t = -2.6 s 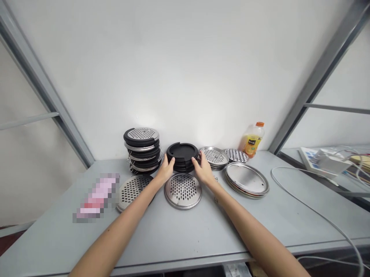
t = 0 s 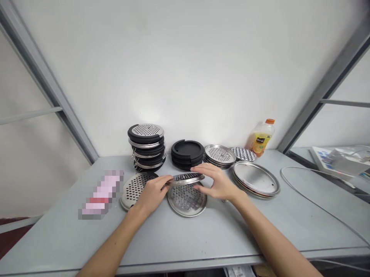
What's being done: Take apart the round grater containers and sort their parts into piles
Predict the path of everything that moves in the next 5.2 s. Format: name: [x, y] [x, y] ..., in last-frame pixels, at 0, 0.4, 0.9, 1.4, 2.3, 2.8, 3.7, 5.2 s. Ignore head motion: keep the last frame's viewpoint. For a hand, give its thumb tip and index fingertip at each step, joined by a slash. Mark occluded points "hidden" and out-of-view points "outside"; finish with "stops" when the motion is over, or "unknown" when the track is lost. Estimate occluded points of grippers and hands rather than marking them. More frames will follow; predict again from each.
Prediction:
perforated steel lid: [186, 178] [183, 176] [188, 160] [176, 164] [229, 142] [223, 149] [220, 153] [220, 153]
left hand: [168, 183]/[174, 178] [170, 182]/[171, 171] [174, 184]/[181, 177] [167, 180]/[174, 177] [176, 189]/[177, 175] [189, 222]/[195, 199] [193, 213]/[193, 182] [179, 201]/[180, 181]
right hand: [195, 187]/[190, 172] [203, 172]/[195, 169] [202, 164]/[202, 165] [202, 171]/[206, 152] [232, 152]/[231, 151] [228, 158]/[224, 157] [202, 173]/[197, 170] [210, 167]/[203, 165]

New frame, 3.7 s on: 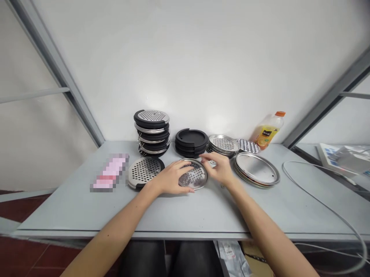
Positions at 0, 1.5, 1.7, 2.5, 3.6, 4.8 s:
left hand: [194, 194]/[195, 167] [180, 183]/[183, 166] [178, 177]/[182, 165] [179, 171]/[185, 166] [185, 191]/[187, 169] [183, 191]/[187, 169]
right hand: [205, 159]/[200, 157] [213, 155]/[205, 153] [214, 157]/[208, 156] [197, 162]/[193, 161] [195, 166]/[194, 167] [198, 167]/[194, 168]

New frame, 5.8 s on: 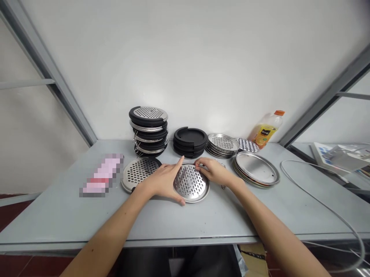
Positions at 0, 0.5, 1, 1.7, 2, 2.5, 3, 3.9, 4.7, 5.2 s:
thin toothed metal disc: [190, 182] [191, 177] [192, 170] [191, 165] [190, 162] [190, 162] [252, 135] [248, 143] stops
round steel base tray: [191, 185] [191, 185] [191, 185] [191, 185] [191, 185] [191, 185] [191, 185] [191, 185] [194, 184] [191, 169]
left hand: [182, 203]/[184, 157] [184, 206]/[184, 157] [188, 196]/[185, 151] [184, 171]/[187, 148] [181, 165]/[185, 146] [182, 168]/[180, 143] [184, 168]/[183, 147] [184, 170]/[185, 154] [183, 208]/[188, 165] [184, 174]/[184, 160]
right hand: [199, 168]/[196, 170] [199, 166]/[198, 168] [203, 159]/[200, 152] [203, 157]/[200, 152] [201, 156]/[195, 157] [210, 158]/[205, 155] [265, 141]/[265, 141] [257, 151]/[256, 150] [201, 163]/[194, 161] [205, 173]/[199, 171]

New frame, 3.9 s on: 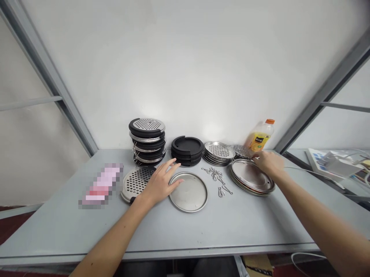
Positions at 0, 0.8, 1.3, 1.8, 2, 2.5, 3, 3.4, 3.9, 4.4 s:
round steel base tray: [188, 192] [190, 193] [186, 179] [245, 171] [268, 167] [256, 176] [251, 176] stops
black round holder with clip: [134, 200] [134, 200] [134, 200] [134, 200] [134, 200] [134, 200] [134, 200] [143, 194] [154, 187] [150, 197]
left hand: [181, 179]/[182, 164] [180, 218]/[185, 174] [181, 183]/[181, 169] [181, 181]/[183, 168] [183, 184]/[184, 170] [184, 185]/[185, 173] [183, 186]/[183, 174] [169, 171]/[166, 164] [156, 173]/[164, 168] [166, 180]/[164, 168]
right hand: [252, 159]/[251, 158] [197, 172]/[191, 170] [200, 182]/[195, 180] unknown

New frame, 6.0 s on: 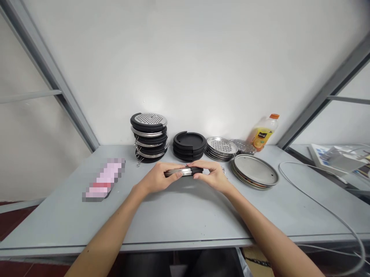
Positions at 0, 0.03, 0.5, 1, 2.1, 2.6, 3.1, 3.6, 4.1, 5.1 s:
round steel container with perforated lid: [183, 172] [183, 172] [183, 165] [167, 158] [177, 169] stops
black round holder with clip: [192, 172] [192, 172] [191, 170] [210, 162] [203, 165] [174, 159] [183, 169] [188, 179] [193, 183] [182, 167]
left hand: [182, 174]/[186, 167] [182, 174]/[187, 167] [174, 164]/[180, 166] [156, 149]/[159, 159] [191, 182]/[193, 164] [171, 167]/[173, 158] [181, 176]/[186, 169] [188, 182]/[194, 171] [185, 175]/[186, 177] [175, 174]/[187, 170]
right hand: [192, 178]/[189, 166] [193, 178]/[189, 166] [203, 165]/[198, 160] [230, 146]/[217, 148] [222, 146]/[211, 149] [213, 151]/[204, 151] [196, 163]/[193, 160] [203, 160]/[199, 158] [207, 161]/[203, 160] [206, 167]/[202, 165]

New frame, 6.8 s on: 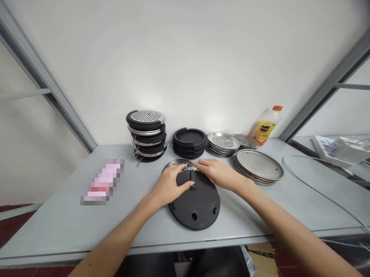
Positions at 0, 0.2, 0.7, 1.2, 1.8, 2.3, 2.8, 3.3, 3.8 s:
black round holder with clip: [194, 199] [196, 200] [192, 200] [192, 201] [193, 201] [187, 191] stops
left hand: [192, 182]/[189, 165] [193, 182]/[190, 168] [194, 183]/[189, 170] [194, 185]/[190, 169] [195, 184]/[193, 170] [188, 175]/[184, 156] [187, 176]/[186, 157] [186, 175]/[184, 157] [181, 168]/[183, 160]
right hand: [201, 169]/[192, 167] [203, 170]/[199, 171] [202, 172]/[199, 172] [200, 172]/[198, 172] [201, 172]/[198, 174] [192, 164]/[189, 162] [193, 170]/[189, 157] [192, 173]/[187, 159] [189, 169]/[186, 160]

